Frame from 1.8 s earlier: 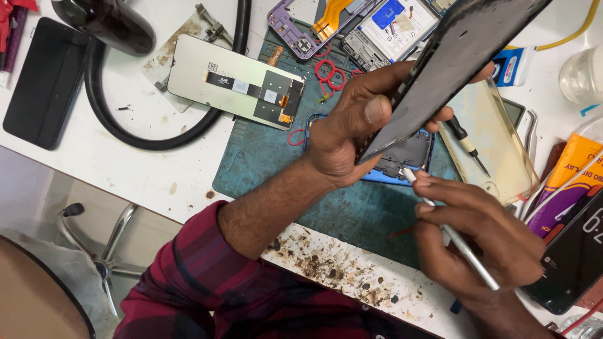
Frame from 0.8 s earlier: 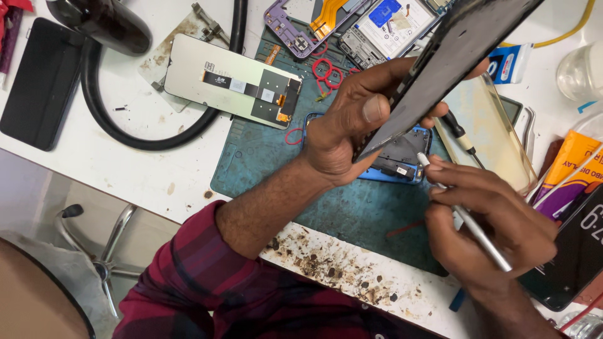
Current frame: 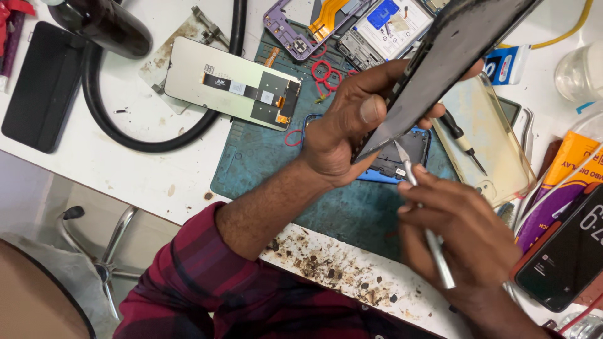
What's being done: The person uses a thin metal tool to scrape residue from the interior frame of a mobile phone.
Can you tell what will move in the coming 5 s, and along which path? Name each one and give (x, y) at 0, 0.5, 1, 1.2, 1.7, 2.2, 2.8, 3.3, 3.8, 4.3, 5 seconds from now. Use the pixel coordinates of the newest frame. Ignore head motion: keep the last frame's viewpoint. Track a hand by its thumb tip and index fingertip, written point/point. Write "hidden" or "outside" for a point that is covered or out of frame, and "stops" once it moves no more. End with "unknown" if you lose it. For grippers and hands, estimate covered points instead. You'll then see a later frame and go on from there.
phone frame with grey inner plate: (435, 68) (432, 66) (460, 80) (440, 68) (429, 63) (410, 64) (439, 179) (455, 117) (420, 129) (419, 156) (424, 171)
silver craft knife: (425, 218) (417, 236) (449, 215) (439, 214) (464, 195) (515, 194) (540, 176) (538, 176) (520, 154) (432, 202) (399, 227)
left hand: (372, 114)/(423, 75) (373, 112)/(422, 72) (397, 120)/(440, 79) (385, 107)/(430, 76) (374, 99)/(421, 69) (354, 43)/(426, 43) (462, 139)/(451, 191) (364, 55)/(436, 63) (359, 54)/(445, 68) (358, 70)/(449, 91) (374, 82)/(456, 112)
right hand: (403, 209)/(406, 211) (391, 224)/(405, 234) (435, 214)/(444, 222) (417, 214)/(424, 220) (442, 199)/(443, 198) (534, 196)/(524, 182) (501, 165)/(527, 147) (504, 149)/(526, 143) (472, 171)/(555, 120) (434, 202)/(441, 145) (390, 223)/(386, 179)

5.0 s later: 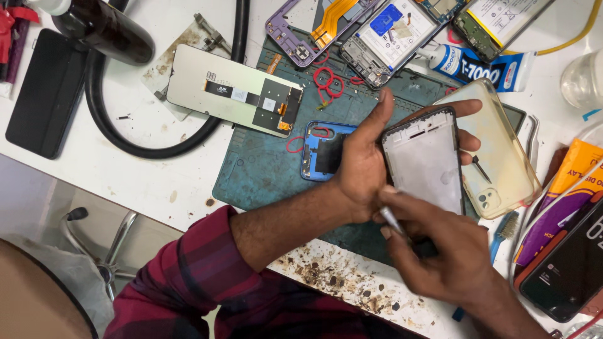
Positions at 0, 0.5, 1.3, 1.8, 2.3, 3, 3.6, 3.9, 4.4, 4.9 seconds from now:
phone frame with grey inner plate: (429, 179) (429, 174) (438, 173) (440, 174) stops
silver craft knife: (403, 235) (431, 194) (422, 190) (422, 193) (419, 200) (422, 201) (426, 200) stops
left hand: (379, 90)/(461, 120) (382, 96)/(458, 125) (390, 96)/(459, 125) (394, 97)/(463, 123) (390, 100)/(458, 131) (389, 101)/(458, 135) (408, 104)/(461, 136) (407, 110)/(460, 137) (405, 114)/(456, 137) (402, 110)/(455, 137)
right hand: (394, 231)/(390, 187) (431, 188)/(436, 163) (424, 186)/(418, 167) (422, 191)/(417, 168) (418, 199)/(413, 173) (415, 199)/(419, 173) (415, 196)/(422, 174) stops

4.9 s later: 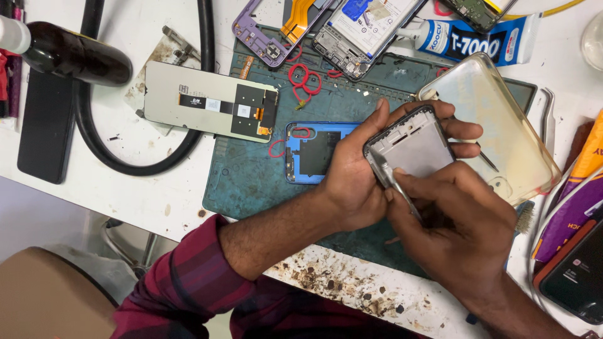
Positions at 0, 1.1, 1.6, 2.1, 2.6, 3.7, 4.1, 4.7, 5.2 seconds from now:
phone frame with grey inner plate: (424, 172) (425, 173) (419, 168) (393, 150) (391, 178) (398, 197) (388, 201) (417, 192) (415, 190)
silver craft knife: (407, 201) (410, 196) (422, 186) (484, 147) (522, 142) (567, 195) (564, 210) (408, 255) (413, 258)
left hand: (377, 98)/(439, 124) (380, 99)/(438, 124) (349, 79)/(434, 114) (297, 55)/(394, 57) (385, 91)/(454, 115) (423, 127)/(494, 157) (421, 130)/(482, 169) (431, 133)/(457, 124) (433, 128)/(456, 132)
right hand: (393, 199)/(399, 175) (400, 195)/(408, 172) (416, 180)/(432, 155) (439, 156)/(447, 131) (538, 128)/(532, 106) outside/(593, 148) (558, 227)/(542, 178) (373, 232)/(392, 226) (385, 236)/(397, 232)

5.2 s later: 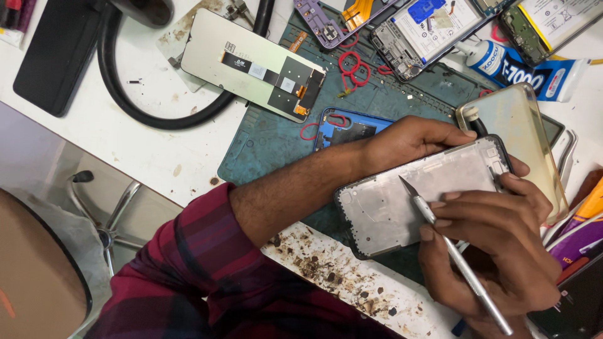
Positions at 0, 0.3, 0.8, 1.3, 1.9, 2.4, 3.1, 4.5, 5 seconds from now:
silver craft knife: (454, 252) (447, 253) (444, 249) (441, 248) (451, 251) (448, 253) (449, 250) (454, 250) (445, 251)
left hand: (455, 141)/(473, 149) (456, 139)/(478, 149) (460, 143)/(477, 154) (453, 148)/(476, 149) (450, 156)/(474, 148) (470, 139)/(491, 164) (465, 138)/(487, 158) (462, 142)/(480, 157) (464, 141)/(486, 162)

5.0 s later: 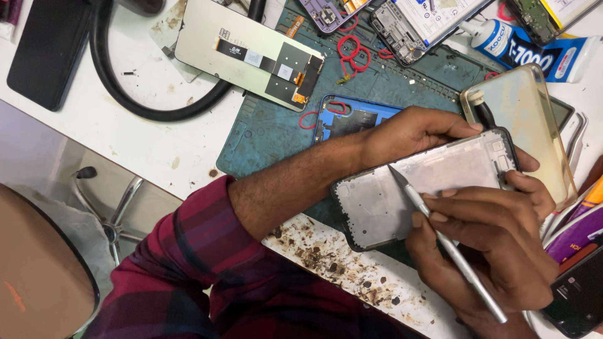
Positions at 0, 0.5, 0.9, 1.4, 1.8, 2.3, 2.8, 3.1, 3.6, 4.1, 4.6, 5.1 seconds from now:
silver craft knife: (446, 242) (444, 243) (459, 239) (460, 237) (453, 245) (448, 242) (458, 241) (467, 239) (487, 233) (506, 227) (475, 236) (468, 233)
left hand: (465, 126)/(488, 148) (467, 125)/(487, 146) (461, 131)/(482, 140) (460, 129)/(483, 138) (470, 126)/(490, 152) (464, 122)/(487, 143) (467, 127)/(488, 146) (461, 138)/(483, 135) (459, 139)/(484, 129) (467, 120)/(497, 147) (477, 116)/(509, 145) (472, 113)/(500, 144)
right hand: (414, 217)/(441, 227) (413, 216)/(438, 225) (428, 210)/(451, 222) (432, 209)/(454, 220) (422, 217)/(445, 226) (422, 215)/(446, 220) (428, 209)/(450, 221) (437, 209)/(459, 217) (457, 206)/(478, 215) (474, 209)/(496, 218) (437, 210)/(465, 217) (431, 206)/(458, 214)

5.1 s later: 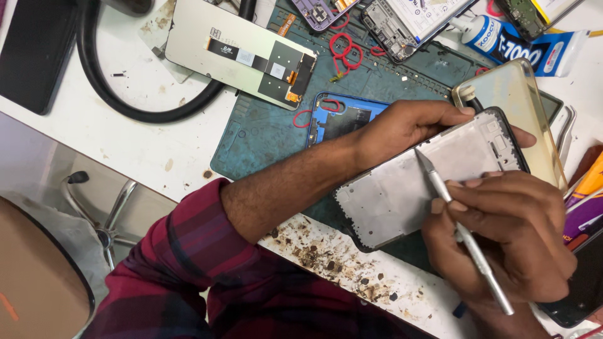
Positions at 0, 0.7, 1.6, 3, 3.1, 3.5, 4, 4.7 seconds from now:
phone frame with grey inner plate: (429, 180) (428, 183) (432, 92) (425, 116) (426, 127) (426, 150) (420, 130) (424, 117)
silver craft knife: (463, 229) (455, 238) (524, 194) (479, 234) (470, 226) (441, 196) (478, 212) (435, 249)
left hand: (463, 110)/(491, 140) (461, 116)/(487, 146) (346, 9)/(474, 12) (417, 75)/(499, 46) (423, 81)/(497, 54) (442, 104)/(495, 78) (435, 88)/(501, 53) (441, 74)/(499, 55)
right hand: (427, 203)/(453, 210) (422, 210)/(446, 222) (462, 170)/(492, 162) (432, 204)/(455, 194) (440, 193)/(461, 192) (431, 189)/(446, 183) (457, 197)/(486, 184) (407, 232)/(418, 214)

